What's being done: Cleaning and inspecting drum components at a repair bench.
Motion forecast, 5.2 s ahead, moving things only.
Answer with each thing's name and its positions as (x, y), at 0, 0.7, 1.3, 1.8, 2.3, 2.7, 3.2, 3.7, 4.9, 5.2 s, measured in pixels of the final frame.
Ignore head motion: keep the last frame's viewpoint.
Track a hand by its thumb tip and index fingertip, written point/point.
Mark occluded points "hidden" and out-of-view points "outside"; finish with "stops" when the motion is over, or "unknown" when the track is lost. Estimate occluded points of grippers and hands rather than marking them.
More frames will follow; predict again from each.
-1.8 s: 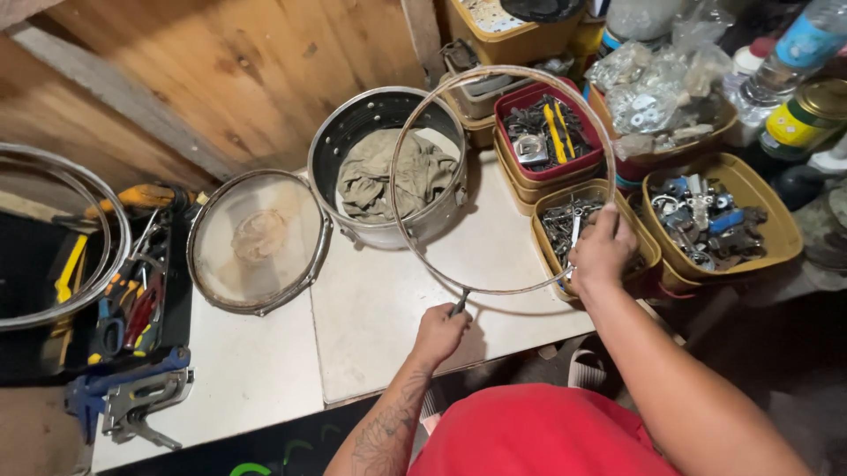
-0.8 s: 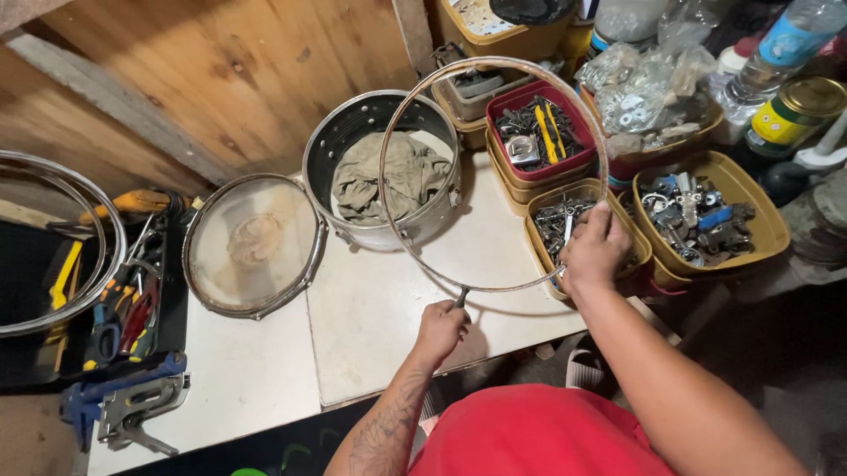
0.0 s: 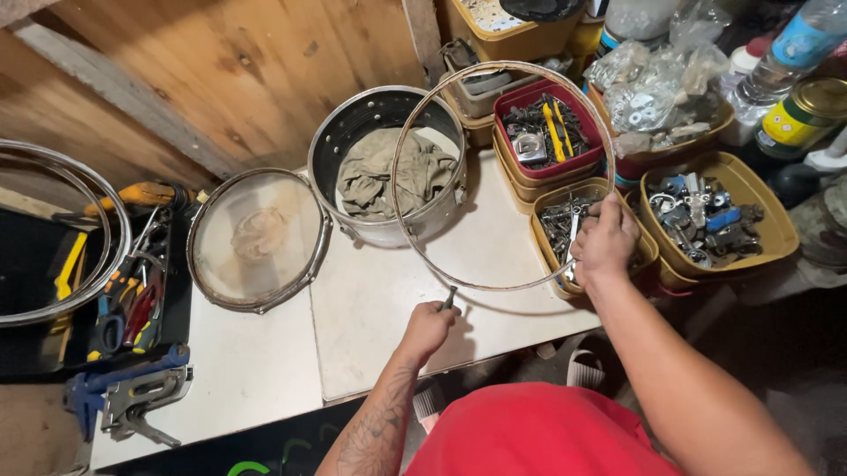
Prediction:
small metal nipper pliers: (447, 303) (463, 298) (451, 303) (463, 300) (457, 302) (457, 302) (467, 299) (457, 303) (459, 299) (459, 296)
left hand: (453, 317)/(457, 321) (466, 310)/(469, 318) (454, 317)/(460, 323) (468, 312)/(471, 317) (460, 316)/(465, 322) (462, 316)/(467, 320) (469, 309)/(476, 315) (462, 317)/(467, 323) (467, 312)/(465, 318) (463, 308)/(463, 316)
right hand: (614, 194)/(592, 209) (612, 199)/(587, 218) (613, 205)/(591, 220) (612, 207)/(587, 226) (617, 213)/(594, 227) (615, 211)/(592, 226) (610, 215)/(587, 239) (616, 219)/(595, 236) (610, 202)/(592, 219) (607, 204)/(589, 231)

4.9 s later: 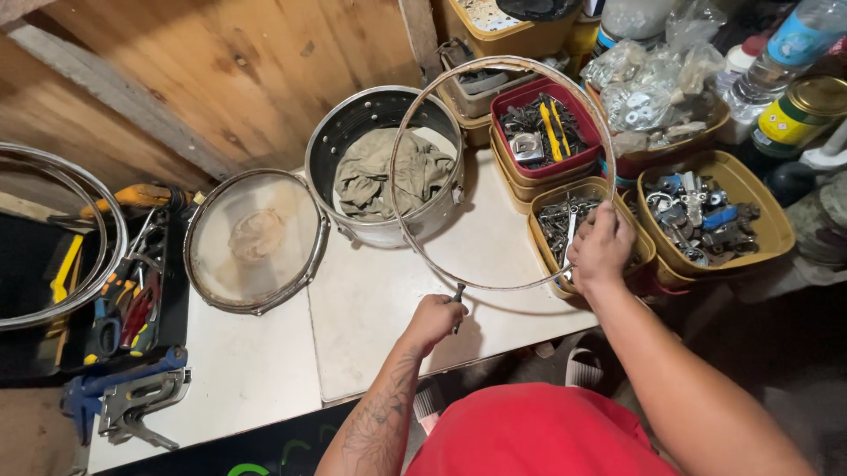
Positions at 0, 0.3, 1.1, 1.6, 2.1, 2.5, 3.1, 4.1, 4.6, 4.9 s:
right hand: (606, 201)/(588, 218) (603, 203)/(586, 230) (607, 210)/(591, 226) (606, 208)/(586, 229) (604, 207)/(587, 235) (600, 209)/(583, 227) (593, 211)/(576, 238) (598, 212)/(581, 237) (587, 218)/(571, 246) (603, 220)/(588, 241)

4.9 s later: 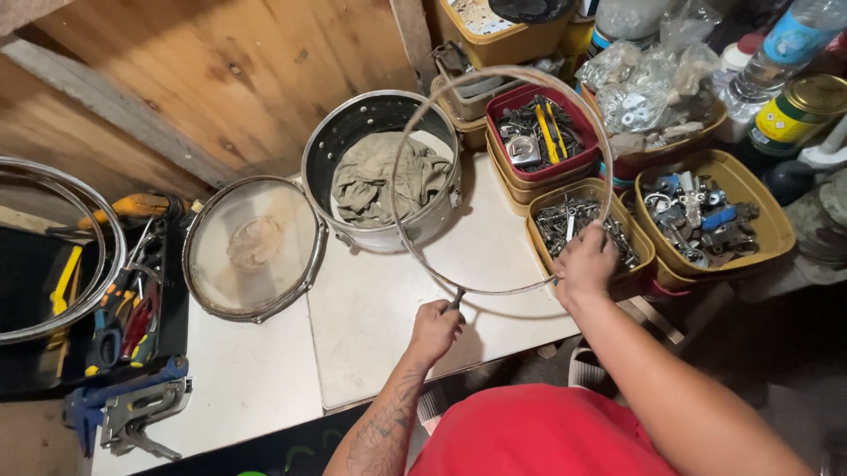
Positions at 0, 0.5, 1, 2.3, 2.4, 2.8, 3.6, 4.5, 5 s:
right hand: (599, 221)/(584, 243) (607, 188)/(579, 208) (603, 194)/(579, 216) (608, 203)/(585, 228) (608, 203)/(583, 236) (611, 204)/(587, 230) (607, 208)/(583, 245) (609, 211)/(584, 236) (601, 214)/(577, 253)

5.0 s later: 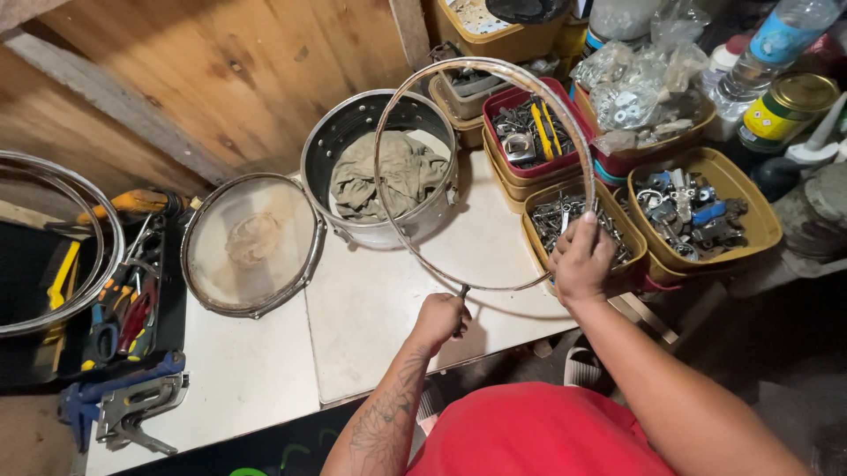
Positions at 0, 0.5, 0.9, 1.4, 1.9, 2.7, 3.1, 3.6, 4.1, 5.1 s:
small metal nipper pliers: (461, 301) (446, 305) (438, 305) (448, 302) (444, 306) (455, 301) (450, 304) stops
left hand: (462, 309)/(470, 318) (451, 318)/(454, 325) (444, 318)/(447, 325) (453, 315)/(456, 323) (449, 320)/(451, 327) (459, 314)/(464, 320) (453, 318)/(459, 324) (456, 316)/(459, 322) (458, 319)/(465, 323) (448, 318)/(458, 322)
right hand: (592, 207)/(569, 246) (593, 206)/(568, 227) (595, 187)/(573, 212) (592, 185)/(575, 217) (602, 193)/(580, 217) (601, 198)/(580, 232) (603, 198)/(583, 224) (596, 195)/(576, 219) (596, 193)/(578, 224) (597, 184)/(579, 205)

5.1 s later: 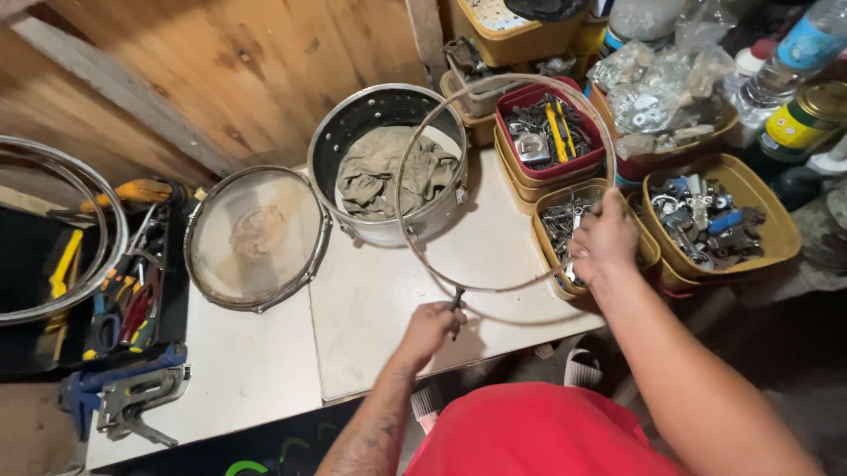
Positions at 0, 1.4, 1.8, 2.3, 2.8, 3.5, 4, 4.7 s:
left hand: (455, 318)/(465, 323) (469, 336)/(477, 326) (473, 318)/(476, 321) (471, 317)/(477, 321) (467, 321)/(474, 320) (472, 320)/(478, 323) (468, 325)/(475, 324) (475, 320)/(481, 323)
right hand: (614, 187)/(594, 208) (617, 201)/(599, 229) (615, 203)/(594, 234) (618, 204)/(596, 231) (619, 203)/(601, 231) (621, 206)/(604, 238) (617, 207)/(599, 239) (615, 208)/(597, 241)

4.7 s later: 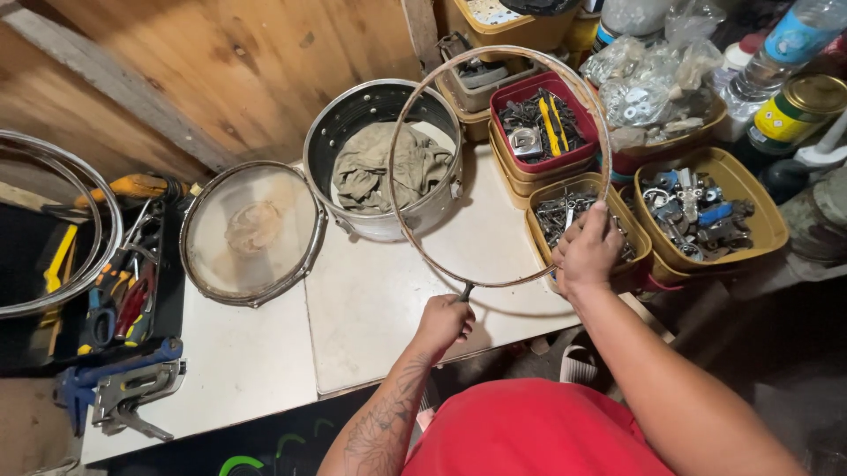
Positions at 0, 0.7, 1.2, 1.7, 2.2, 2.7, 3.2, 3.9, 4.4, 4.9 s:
thin rusty metal drum hoop: (499, 165) (505, 170) (501, 166) (503, 168) (503, 171) (504, 169) (488, 168) (418, 210) stops
small metal nipper pliers: (464, 297) (465, 303) (469, 300) (467, 299) (463, 302) (454, 307) (399, 299) (391, 320) stops
left hand: (467, 314)/(473, 317) (468, 323)/(477, 318) (470, 317)/(479, 319) (472, 317)/(477, 322) (468, 319)/(475, 320) (470, 319)/(470, 323) (410, 287)/(402, 285) (341, 279)/(341, 270) (349, 279)/(337, 270) (359, 287)/(341, 274)
right hand: (603, 200)/(585, 233) (606, 202)/(589, 233) (603, 200)/(587, 234) (604, 200)/(587, 233) (603, 201)/(589, 231) (606, 194)/(590, 226) (589, 179)/(574, 199) (478, 245)/(482, 204) (458, 260)/(468, 217) (461, 261)/(471, 228)

